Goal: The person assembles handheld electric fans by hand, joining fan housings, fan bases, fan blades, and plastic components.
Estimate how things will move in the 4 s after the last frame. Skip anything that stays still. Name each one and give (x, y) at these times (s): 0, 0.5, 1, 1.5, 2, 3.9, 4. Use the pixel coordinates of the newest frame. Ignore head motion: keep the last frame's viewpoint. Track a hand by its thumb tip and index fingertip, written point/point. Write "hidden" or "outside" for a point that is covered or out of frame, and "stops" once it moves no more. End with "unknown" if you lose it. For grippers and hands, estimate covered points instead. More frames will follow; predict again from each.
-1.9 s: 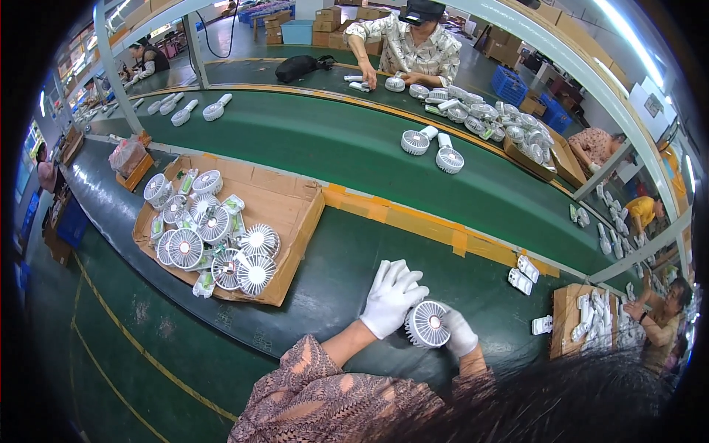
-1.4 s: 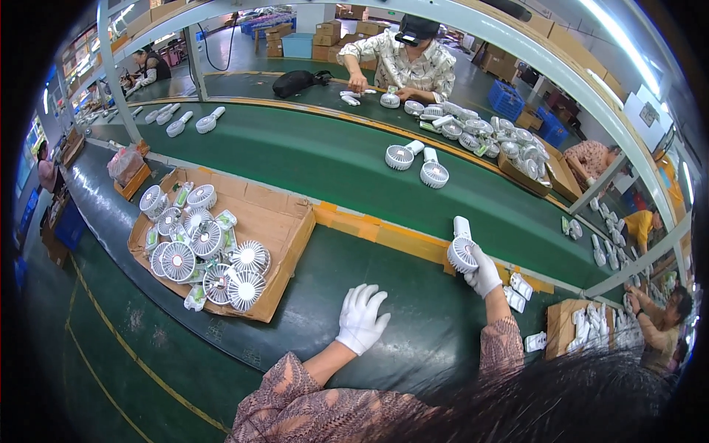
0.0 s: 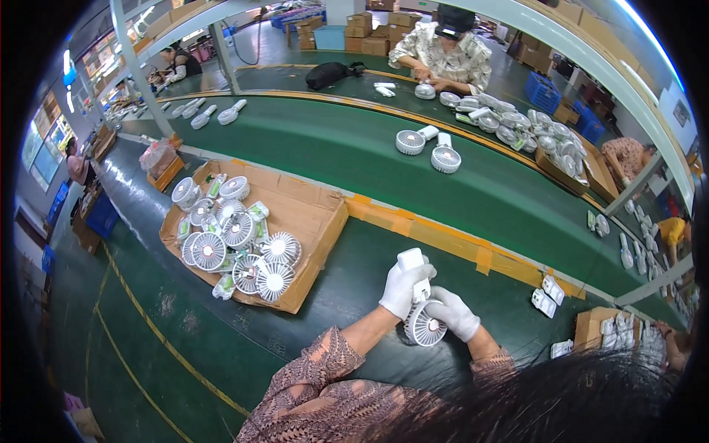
white handheld fan: (423, 316) (475, 240) (506, 179) stops
white handheld fan: (208, 250) (208, 250) (210, 247) (235, 219) (429, 314) (439, 281) (434, 278)
left hand: (426, 266)/(425, 258) (351, 256)/(347, 240) (220, 245)/(193, 237) (247, 224)/(211, 197) (429, 325)/(443, 268) (433, 290)/(442, 304) (429, 288)/(439, 302)
right hand: (426, 308)/(420, 299) (492, 238)/(483, 243) (508, 218)/(509, 214) (480, 256)/(480, 248) (469, 327)/(409, 311) (451, 298)/(448, 283) (450, 302)/(450, 285)

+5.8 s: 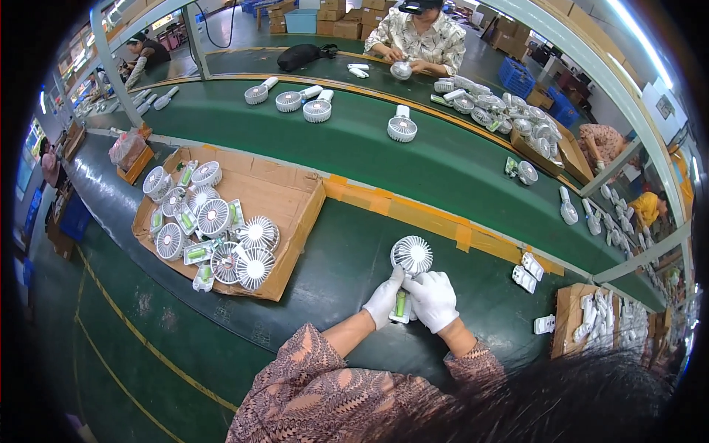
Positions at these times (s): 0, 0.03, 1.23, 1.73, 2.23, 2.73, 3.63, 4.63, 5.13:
white handheld fan: (411, 261) (411, 262) (400, 258) (400, 259) (402, 259) (399, 258) (384, 248) (404, 248) (422, 276)
white plastic handle cover: (524, 279) (524, 279) (522, 279) (444, 257) (441, 256) (433, 260) (404, 284) (409, 287) hidden
left hand: (398, 266)/(418, 279) (397, 265)/(418, 279) (403, 272)/(412, 276) (404, 273)/(412, 277) (407, 275)/(414, 276) (406, 275)/(413, 277) (378, 253)/(406, 259) (417, 276)/(418, 269) (404, 281)/(408, 265)
right hand: (413, 288)/(408, 283) (412, 289)/(407, 284) (517, 290)/(526, 282) (431, 292)/(425, 280) (425, 296)/(416, 286) (435, 271)/(443, 253) (406, 308)/(416, 286) (417, 291)/(408, 283) (429, 285)/(414, 285)

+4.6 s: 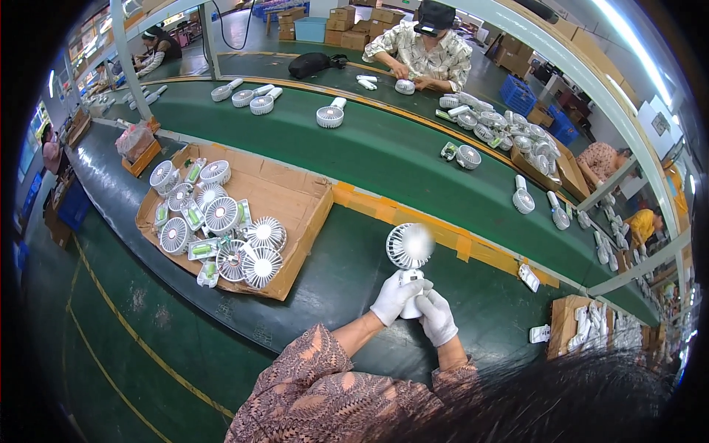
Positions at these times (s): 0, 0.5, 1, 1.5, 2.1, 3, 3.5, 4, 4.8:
white handheld fan: (410, 254) (428, 282) (410, 244) (399, 237) (428, 284) (447, 205) (481, 171) stops
white handheld fan: (220, 214) (220, 214) (220, 214) (220, 214) (220, 214) (220, 214) (220, 214) (214, 193) (438, 303)
left hand: (420, 281)/(421, 275) (408, 286)/(413, 271) (381, 267)/(382, 246) (378, 263)/(383, 240) (386, 288)/(396, 275) (378, 281)/(380, 258) (295, 235)/(294, 217) (234, 202)/(205, 172) (439, 327)/(440, 278)
right hand: (420, 297)/(411, 289) (432, 291)/(417, 290) (426, 250)/(417, 253) (426, 249)/(404, 256) (437, 279)/(416, 292) (455, 210)/(447, 210) (436, 219)/(437, 212) (432, 272)/(431, 265) (436, 324)/(434, 272)

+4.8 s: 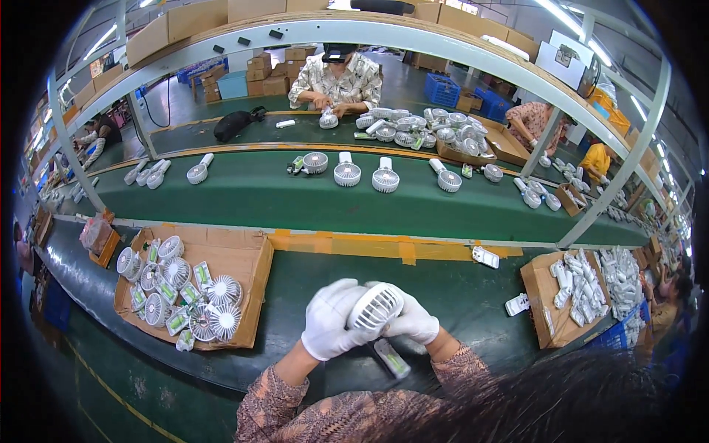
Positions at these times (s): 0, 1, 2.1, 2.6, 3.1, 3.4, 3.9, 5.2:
white handheld fan: (376, 311) (387, 281) (354, 287) (352, 291) (354, 293) (355, 292) (356, 291) (349, 290)
left hand: (378, 333)/(370, 288) (351, 304)/(350, 293) (356, 302)/(365, 313) (358, 307)/(367, 308) (361, 308)/(369, 309) (349, 299)/(370, 307) (345, 298)/(372, 309) (355, 301)/(365, 304)
right hand: (384, 332)/(370, 285) (398, 295)/(383, 269) (374, 318)/(361, 302) (372, 324)/(361, 320) (372, 306)/(367, 295) (374, 306)/(368, 297) (372, 313)/(364, 308) (483, 266)/(489, 255)

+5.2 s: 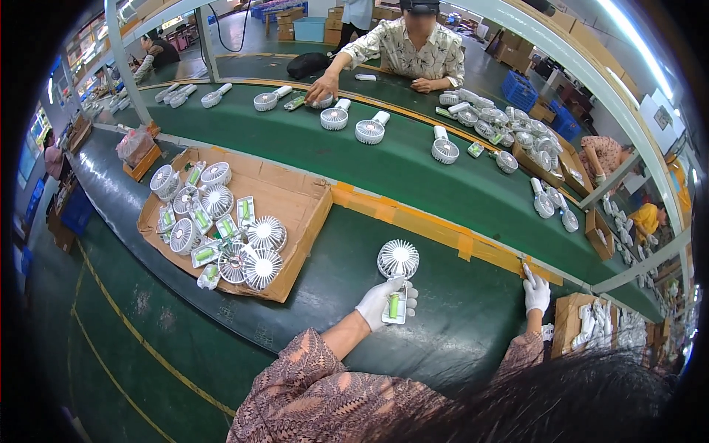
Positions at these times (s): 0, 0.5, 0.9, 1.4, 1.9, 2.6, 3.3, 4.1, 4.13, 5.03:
white handheld fan: (398, 266) (399, 271) (398, 266) (398, 260) (406, 264) (403, 264) (387, 261) (418, 261) (418, 262) (437, 230)
white plastic handle cover: (530, 276) (426, 289) (414, 287) (409, 280) (414, 282) (421, 286) (409, 291) (414, 294) (414, 294) hidden
left hand: (401, 279)/(409, 285) (403, 284)/(406, 286) (398, 280)/(403, 282) (391, 268)/(406, 279) (394, 268)/(405, 280) (380, 256)/(407, 263) (402, 269)/(412, 271) (422, 284)/(422, 274) (422, 284)/(422, 274) (398, 280)/(393, 258)
right hand: (524, 283)/(532, 274) (433, 294)/(430, 276) (417, 300)/(421, 278) (404, 288)/(405, 284) (401, 288)/(403, 285) (417, 296)/(429, 280) (406, 296)/(413, 287) (413, 300)/(412, 296) (413, 300)/(412, 296) (446, 231)/(438, 238)

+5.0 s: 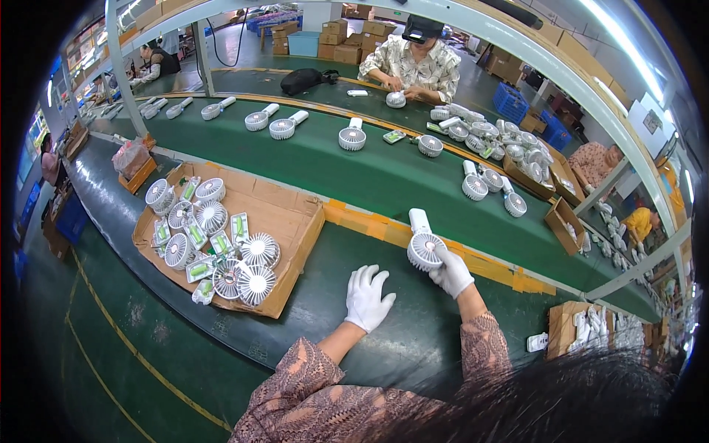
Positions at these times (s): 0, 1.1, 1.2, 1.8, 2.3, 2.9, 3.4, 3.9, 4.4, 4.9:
white handheld fan: (424, 248) (368, 163) stops
white handheld fan: (213, 217) (207, 218) (206, 218) (225, 193) hidden hidden (385, 306) (419, 287) (394, 279) (397, 284)
left hand: (391, 296)/(386, 273) (226, 216)/(214, 211) (216, 214)/(200, 212) (256, 171)/(255, 170) (438, 351)/(442, 342) (389, 278)/(397, 284) (398, 290)/(396, 282) (416, 318)/(420, 313) (394, 293)/(399, 306) (396, 292)/(403, 307)
right hand: (437, 246)/(430, 253) (426, 277)/(425, 271) (425, 277)/(424, 272) (424, 279)/(424, 276) (465, 282)/(433, 275) (382, 333)/(397, 299) (373, 363)/(372, 331) (431, 289)/(423, 277) (410, 319)/(413, 296) (411, 318)/(406, 307)

